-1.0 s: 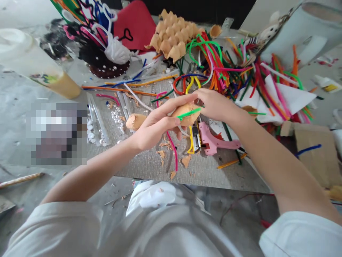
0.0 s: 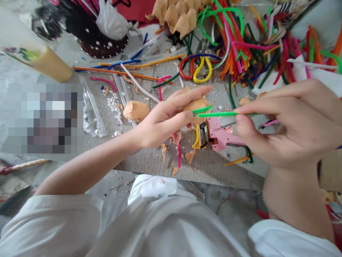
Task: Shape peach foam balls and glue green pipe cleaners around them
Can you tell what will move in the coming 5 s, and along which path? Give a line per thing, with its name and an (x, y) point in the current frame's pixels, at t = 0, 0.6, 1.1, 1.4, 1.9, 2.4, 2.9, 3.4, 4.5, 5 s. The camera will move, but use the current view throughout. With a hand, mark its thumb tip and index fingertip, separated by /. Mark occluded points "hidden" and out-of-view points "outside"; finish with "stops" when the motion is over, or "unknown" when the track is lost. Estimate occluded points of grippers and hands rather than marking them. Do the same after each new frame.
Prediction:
peach egg-shaped ball with green trim: (197, 109) (198, 113) (200, 112) (199, 112) (200, 114) (200, 113) (201, 113) (206, 112) (214, 120) (218, 122)
bright green pipe cleaner: (235, 114) (230, 115) (232, 115) (231, 116) (226, 117) (226, 118) (229, 118) (237, 119) (257, 122) (265, 121)
right hand: (243, 116)/(232, 113) (238, 116)/(230, 118) (232, 114)/(233, 116) (231, 115)/(233, 119) (227, 117)/(229, 118) (225, 117)/(230, 119) (228, 119)/(227, 123) (234, 117)/(236, 119) (229, 123)/(231, 120) (233, 128)/(230, 112)

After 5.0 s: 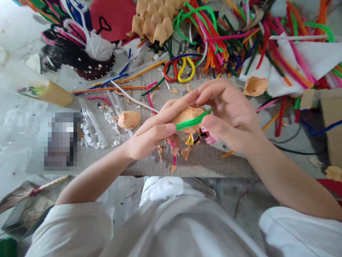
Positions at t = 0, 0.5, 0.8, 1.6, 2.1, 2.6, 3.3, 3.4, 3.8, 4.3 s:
peach egg-shaped ball with green trim: (190, 119) (187, 116) (178, 104) (185, 115) (184, 114) (182, 113) (187, 124) (187, 124) (183, 125) (182, 124)
bright green pipe cleaner: (208, 113) (208, 106) (210, 87) (207, 98) (200, 103) (198, 102) (208, 120) (207, 121) (198, 124) (191, 131)
left hand: (175, 126)/(198, 91) (172, 115)/(189, 90) (168, 106)/(180, 82) (181, 123)/(190, 93) (178, 117)/(187, 91) (173, 121)/(187, 94) (181, 138)/(195, 109) (181, 139)/(196, 109) (178, 131)/(196, 112) (183, 144)/(192, 109)

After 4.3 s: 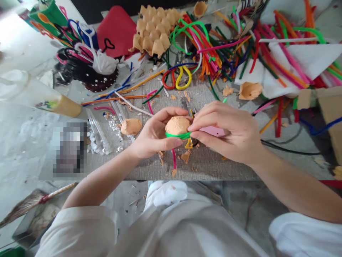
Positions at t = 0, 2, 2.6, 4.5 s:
peach egg-shaped ball with green trim: (178, 128) (158, 114) (164, 116) (164, 112)
bright green pipe cleaner: (187, 135) (197, 164) (217, 164) (225, 141)
pink hot glue gun: (214, 131) (258, 130) (240, 141) (256, 104)
left hand: (180, 147)/(187, 115) (161, 136)/(166, 99) (176, 134)/(174, 103) (175, 126)/(172, 102)
right hand: (191, 132)/(190, 135) (217, 144)/(223, 129) (206, 155)/(224, 143) (245, 126)/(241, 118)

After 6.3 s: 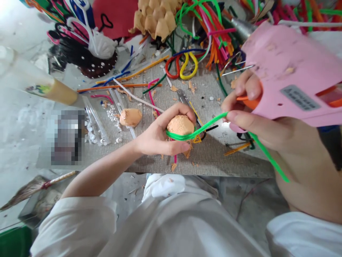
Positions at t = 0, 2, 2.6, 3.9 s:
peach egg-shaped ball with green trim: (181, 127) (180, 113) (180, 109) (176, 106)
bright green pipe cleaner: (226, 115) (239, 153) (238, 152) (236, 151)
pink hot glue gun: hidden (282, 115) (262, 130) (260, 132)
left hand: (189, 153)/(192, 125) (183, 133)/(178, 97) (182, 131)/(172, 99) (177, 129)/(169, 92)

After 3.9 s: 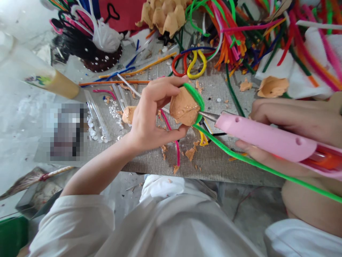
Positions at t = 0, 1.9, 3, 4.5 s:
peach egg-shaped ball with green trim: (185, 106) (181, 106) (192, 128) (198, 140)
bright green pipe cleaner: (251, 161) (232, 100) (252, 91) (237, 98)
pink hot glue gun: (278, 141) (263, 87) (236, 95) (236, 95)
left hand: (184, 131)/(182, 91) (190, 126)/(179, 98) (200, 144)/(188, 124) (191, 163)/(201, 134)
right hand: (230, 145)/(265, 142) (234, 115)/(261, 96) (214, 127)/(212, 123) (210, 135)/(220, 127)

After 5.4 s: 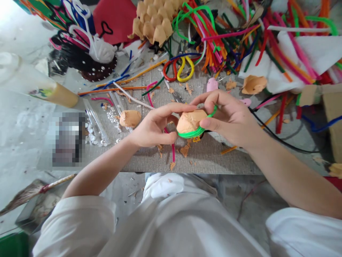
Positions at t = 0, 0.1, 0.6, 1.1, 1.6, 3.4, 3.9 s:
peach egg-shaped ball with green trim: (191, 123) (190, 120) (185, 118) (181, 120) (171, 106) (201, 135) (196, 129)
bright green pipe cleaner: (213, 113) (215, 111) (210, 112) (243, 102) (249, 133) (249, 189) (257, 175)
left hand: (184, 142)/(193, 111) (185, 143)/(193, 107) (187, 135)/(186, 112) (185, 132)/(189, 111) (179, 119)/(177, 97) (198, 160)/(207, 129) (198, 155)/(203, 124)
right hand: (198, 122)/(208, 117) (195, 120)/(210, 116) (190, 122)/(201, 118) (198, 127)/(199, 128) (201, 143)/(198, 145) unknown

